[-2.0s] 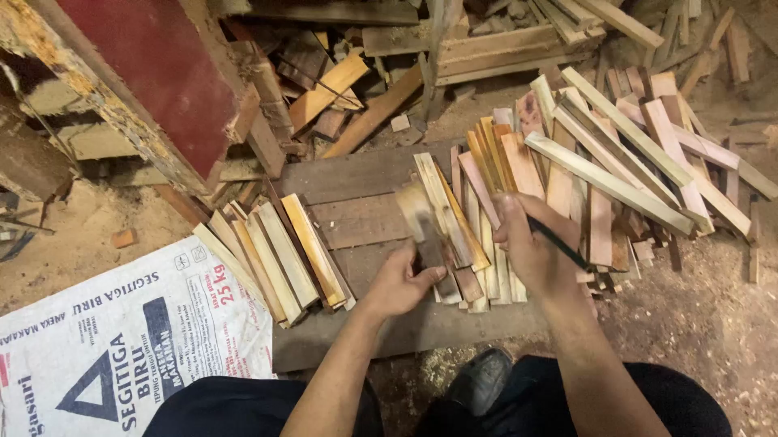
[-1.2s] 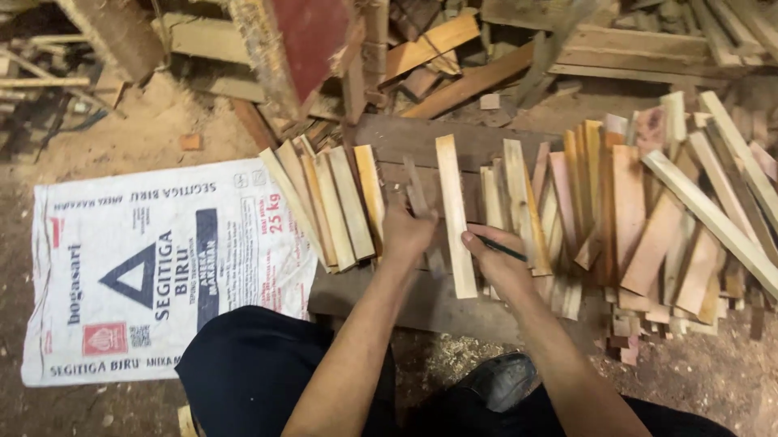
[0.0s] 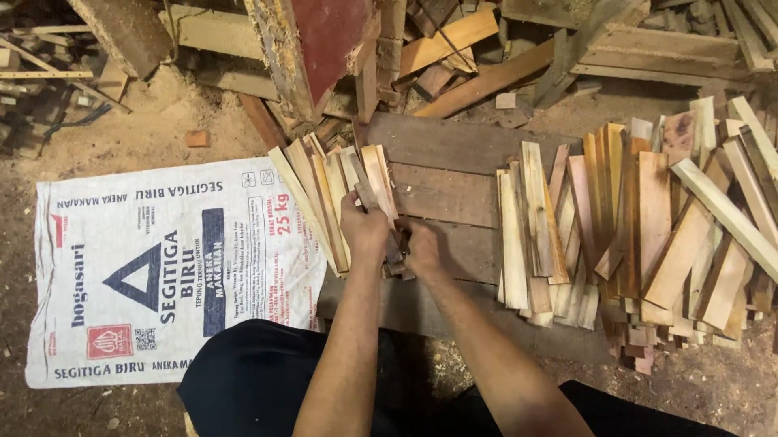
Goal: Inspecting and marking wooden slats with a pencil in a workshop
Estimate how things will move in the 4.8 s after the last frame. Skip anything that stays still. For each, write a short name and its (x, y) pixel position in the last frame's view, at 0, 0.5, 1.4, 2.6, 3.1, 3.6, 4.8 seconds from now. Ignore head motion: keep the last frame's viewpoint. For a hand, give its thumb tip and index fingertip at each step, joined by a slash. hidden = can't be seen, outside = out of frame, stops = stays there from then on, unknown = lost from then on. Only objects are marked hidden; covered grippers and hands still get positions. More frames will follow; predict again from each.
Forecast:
dark green pencil: (405, 240) (506, 264) (552, 266) (581, 285) (564, 287) (582, 293) (597, 297)
thin dark template strip: (374, 206) (495, 219) (547, 219) (556, 205) (517, 219) (513, 230) (509, 219)
pale wooden slat with a knot near its end: (512, 239) (512, 239) (516, 228) (495, 215) (492, 210) (493, 218) (490, 207)
left hand: (369, 207)/(356, 194) (493, 224)/(484, 203) (506, 257)/(504, 242) (525, 240)/(503, 218) (533, 251)/(525, 218) (516, 235)/(505, 199) (506, 224)/(498, 191)
right hand: (404, 248)/(399, 225) (489, 268)/(494, 257) (546, 258)/(554, 249) (564, 257)/(572, 238) (544, 265)/(554, 243) (543, 272)/(571, 246) (557, 272)/(579, 256)

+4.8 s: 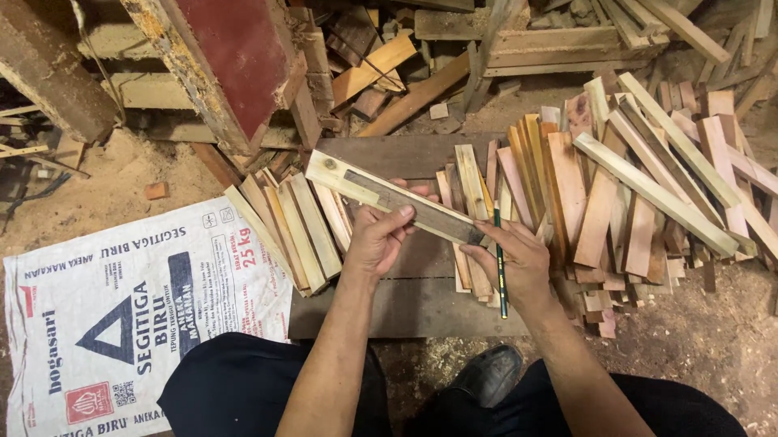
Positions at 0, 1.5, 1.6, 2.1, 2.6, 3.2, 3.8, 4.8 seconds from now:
dark green pencil: (500, 260) (533, 263) (531, 260) (540, 253) (567, 262) (532, 259) (520, 248) (509, 255)
thin dark template strip: (413, 206) (432, 224) (431, 224) (406, 213) (441, 234) (424, 225) (398, 212) (449, 237)
pale wooden slat with a knot near its end: (395, 199) (408, 212) (406, 212) (384, 203) (422, 223) (401, 211) (377, 202) (433, 227)
left hand: (408, 210)/(400, 184) (442, 235)/(437, 200) (439, 235)/(434, 200) (404, 219)/(397, 186) (450, 242)/(443, 212) (431, 230)/(425, 193) (394, 213)/(386, 183) (457, 242)/(451, 221)
right hand: (465, 245)/(477, 227) (483, 226)/(474, 257) (483, 227)/(473, 254) (492, 225)/(477, 244) (520, 219)/(497, 208) (482, 237)/(470, 235) (486, 232)/(476, 233) (483, 232)/(478, 220)

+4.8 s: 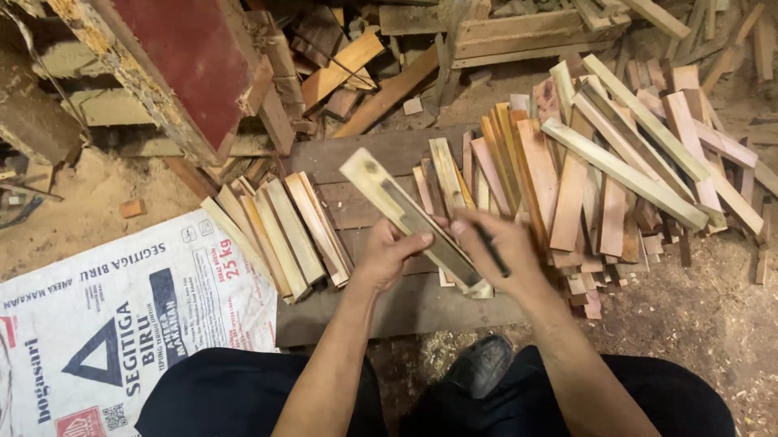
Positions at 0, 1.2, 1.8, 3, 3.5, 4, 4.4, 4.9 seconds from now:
dark green pencil: (489, 246) (354, 245) (359, 247) (461, 256) (485, 251) (534, 227) (492, 248) (520, 224)
thin dark template strip: (429, 233) (318, 243) (314, 242) (452, 259) (417, 207) (488, 167) (453, 182) (479, 150)
pale wooden slat with a knot near its end: (416, 223) (323, 218) (321, 227) stops
pale streaked wooden slat: (447, 186) (447, 186) (447, 186) (392, 200) (388, 193) (376, 199) (386, 198) (398, 206)
left hand: (437, 238)/(431, 216) (315, 231)/(300, 227) (310, 229)/(296, 224) (386, 198)/(414, 196) (386, 202)/(415, 192) (402, 205)/(396, 197) (411, 211)/(408, 212) (404, 203)/(387, 203)
right hand: (462, 226)/(457, 214) (337, 238)/(338, 231) (341, 238)/(340, 234) (436, 267)/(437, 241) (442, 243)/(432, 242) (483, 205)/(494, 199) (447, 223)/(466, 200) (486, 195)/(492, 178)

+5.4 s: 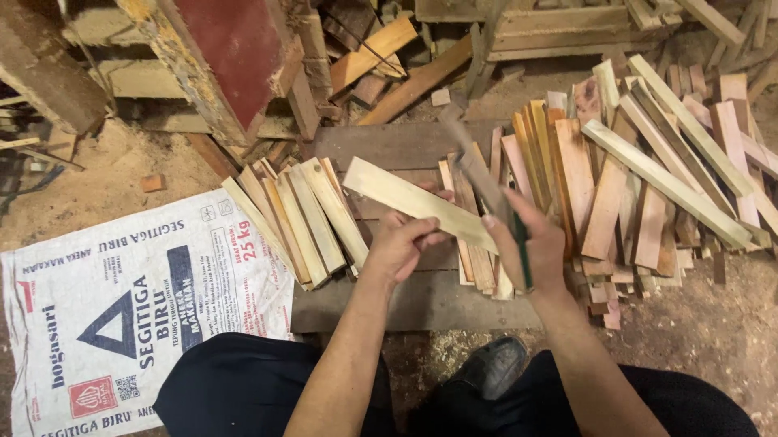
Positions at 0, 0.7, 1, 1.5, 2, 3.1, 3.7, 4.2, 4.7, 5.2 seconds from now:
dark green pencil: (521, 245) (489, 258) (488, 258) (531, 262) (535, 262) (557, 247) (584, 250) (571, 259) (536, 241) (492, 252)
thin dark template strip: (478, 172) (429, 215) (429, 213) (458, 231) (443, 226) (382, 204) (461, 244) (474, 255) (384, 206) (423, 204)
pale streaked wooden slat: (422, 206) (420, 215) (420, 213) (447, 230) (433, 225) (391, 206) (457, 240) (466, 253) (387, 208) (434, 214)
left hand: (436, 221)/(428, 187) (462, 236)/(456, 204) (460, 235)/(455, 204) (485, 279)/(483, 252) (472, 271)/(472, 246) (393, 213)/(388, 185) (478, 273)/(482, 255) (480, 282)/(482, 263) (399, 215)/(396, 184) (440, 213)/(412, 201)
right hand: (488, 222)/(504, 193) (460, 243)/(464, 222) (458, 246)/(463, 225) (483, 219)/(463, 215) (479, 221)/(461, 222) (503, 222)/(487, 240) (525, 217)/(498, 226) (508, 221)/(483, 228) (489, 230)/(481, 256) (454, 242)/(460, 229)

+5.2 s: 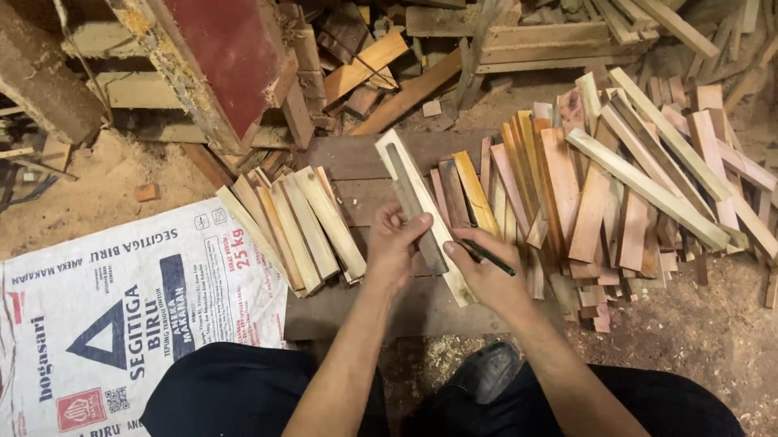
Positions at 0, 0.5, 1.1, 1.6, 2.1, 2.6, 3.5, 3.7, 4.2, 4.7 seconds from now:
dark green pencil: (484, 254) (421, 246) (331, 253) (405, 264) (482, 245) (489, 236) (504, 264) (515, 252) (495, 262) (479, 271)
thin dark template strip: (416, 209) (332, 215) (286, 226) (389, 208) (473, 201) (480, 205) (475, 188) (488, 178) (463, 186) (422, 218)
pale streaked wooden slat: (427, 218) (372, 222) (315, 217) (332, 224) stops
yellow-orange wooden slat: (478, 199) (478, 199) (478, 199) (478, 199) (478, 199) (465, 180) (415, 210) (426, 215) (415, 215) (405, 214)
left hand: (432, 217)/(405, 206) (341, 215)/(331, 216) (292, 233)/(282, 233) (393, 217)/(384, 215) (443, 243)/(437, 234) (431, 239)/(427, 231) (432, 232)/(425, 196) (440, 229)/(425, 199) (437, 229)/(430, 203) (454, 236)/(442, 206)
right hand: (447, 244)/(452, 232) (391, 243)/(393, 235) (325, 248)/(322, 238) (384, 255)/(398, 235) (485, 241)/(494, 229) (481, 249)/(480, 243) (471, 243)/(493, 220) (488, 233)/(506, 214) (468, 239)/(490, 218) (464, 249)/(470, 230)

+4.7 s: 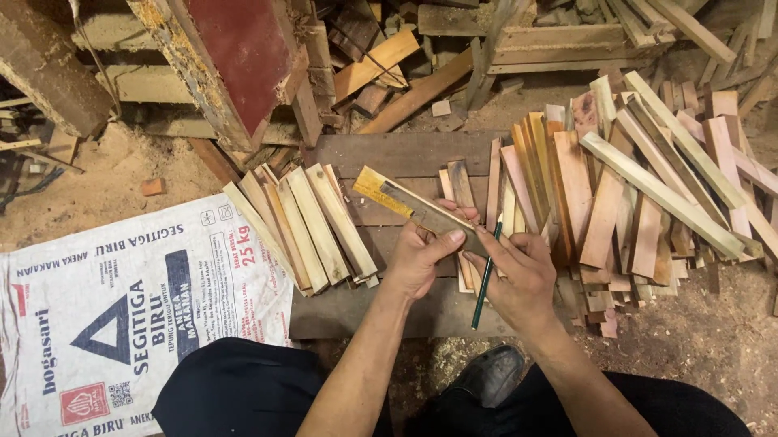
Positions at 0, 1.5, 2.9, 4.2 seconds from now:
dark green pencil: (487, 272) (520, 257) (538, 268) (589, 258)
thin dark template strip: (432, 216) (440, 227) (449, 228) (461, 244)
yellow-orange wooden slat: (416, 211) (430, 221) (434, 217) (453, 237)
left hand: (464, 236)/(453, 205) (484, 274)/(477, 255) (479, 266)/(476, 246) (468, 270)/(470, 249)
right hand: (473, 250)/(480, 230) (464, 223)/(451, 220) (480, 234)/(471, 233) (528, 229)/(515, 228)

